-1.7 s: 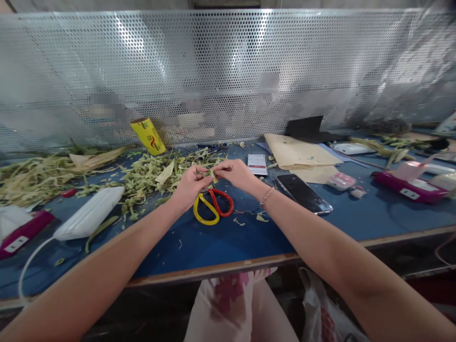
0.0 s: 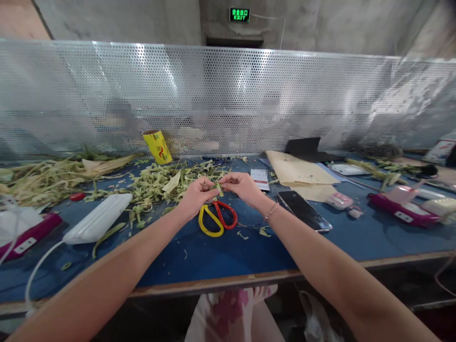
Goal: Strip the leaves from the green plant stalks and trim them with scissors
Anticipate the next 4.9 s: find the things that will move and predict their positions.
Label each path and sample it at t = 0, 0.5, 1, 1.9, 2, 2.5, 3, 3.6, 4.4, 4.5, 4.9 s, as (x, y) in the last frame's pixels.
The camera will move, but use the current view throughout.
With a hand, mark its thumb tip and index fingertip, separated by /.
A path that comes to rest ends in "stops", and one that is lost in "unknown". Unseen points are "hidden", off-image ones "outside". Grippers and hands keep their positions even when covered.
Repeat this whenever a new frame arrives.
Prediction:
left hand: (223, 192)/(212, 188) (225, 193)/(213, 187) (224, 195)/(213, 189) (223, 193)/(212, 188) (223, 192)/(211, 188) (217, 185)/(209, 183) (219, 186)/(216, 185) (220, 182)/(215, 185) (225, 190)/(220, 191) (225, 191)/(220, 192) (228, 192)/(219, 195)
right hand: (220, 187)/(219, 183) (222, 184)/(220, 179) (222, 187)/(216, 184) (219, 187)/(215, 180) (219, 188)/(214, 181) (217, 188)/(212, 174) (221, 185)/(216, 169) (222, 184)/(218, 168) (229, 183)/(237, 188) (230, 185)/(238, 188) (226, 179)/(235, 187)

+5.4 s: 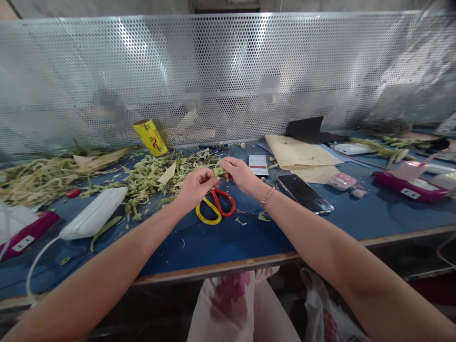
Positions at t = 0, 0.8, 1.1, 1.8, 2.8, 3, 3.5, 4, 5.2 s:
small green plant piece: (219, 172) (212, 175) (207, 180) (212, 178) (209, 181) (208, 183) (211, 180) stops
left hand: (222, 180)/(213, 183) (210, 172)/(208, 182) (211, 169)/(209, 180) (210, 171)/(208, 181) (211, 175)/(207, 183) (212, 176)/(206, 185) (214, 176)/(207, 183) (214, 172)/(208, 179) (209, 170)/(207, 183)
right hand: (219, 162)/(226, 172) (214, 174)/(221, 177) (207, 178)/(218, 182) (211, 172)/(220, 178) (209, 177)/(219, 183) (207, 182)/(219, 183) (205, 184)/(218, 180) (209, 172)/(220, 178) (214, 170)/(221, 179)

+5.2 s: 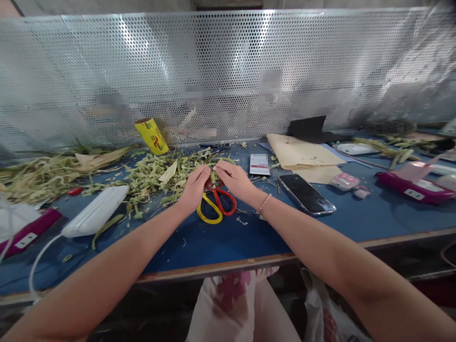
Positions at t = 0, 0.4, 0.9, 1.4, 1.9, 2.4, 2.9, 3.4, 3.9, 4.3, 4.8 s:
left hand: (211, 169)/(208, 181) (206, 168)/(207, 179) (213, 169)/(204, 180) (219, 174)/(207, 183) (224, 179)/(211, 187) (206, 167)/(204, 179) (210, 167)/(205, 179) stops
right hand: (215, 169)/(222, 178) (214, 169)/(220, 178) (214, 167)/(220, 176) (214, 168)/(218, 176) (215, 169)/(220, 176) (208, 175)/(218, 179) (211, 175)/(217, 180) (213, 174)/(220, 181) (215, 179)/(225, 183) (212, 176)/(222, 181) (214, 175)/(222, 182)

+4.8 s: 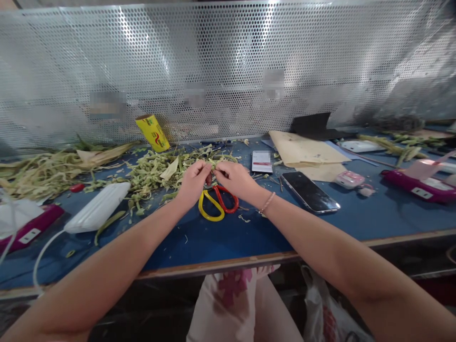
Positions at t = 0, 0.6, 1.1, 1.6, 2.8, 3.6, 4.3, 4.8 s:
right hand: (215, 172)/(224, 179) (219, 178)/(228, 183) (215, 168)/(220, 176) (217, 171)/(220, 176) (217, 168)/(220, 176) (216, 168)/(220, 174) (217, 163)/(221, 171) (217, 162)/(220, 171)

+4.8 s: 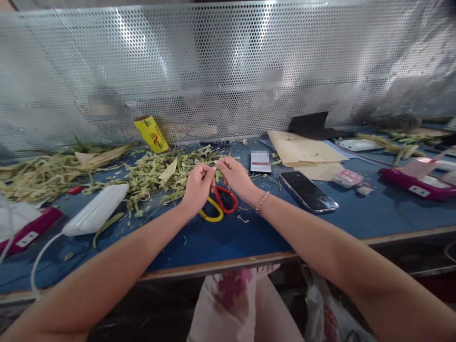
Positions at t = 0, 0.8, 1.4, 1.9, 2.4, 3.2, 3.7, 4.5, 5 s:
small green plant piece: (217, 175) (217, 173) (215, 173) (217, 173) (217, 173) (220, 172) (214, 171) (210, 173) (210, 167)
left hand: (216, 167)/(212, 175) (226, 178)/(220, 171) (222, 176)/(220, 174) (224, 177)/(221, 177) (225, 180)/(225, 176) (227, 180)/(226, 168) (224, 177)/(218, 166) (212, 164)/(209, 173) (209, 160)/(205, 171)
right hand: (215, 162)/(218, 171) (215, 162)/(221, 171) (214, 167)/(218, 175) (215, 167)/(224, 176) (216, 163)/(223, 174) (218, 160)/(221, 170) (217, 164)/(221, 169) (209, 168)/(218, 180) (212, 164)/(215, 175)

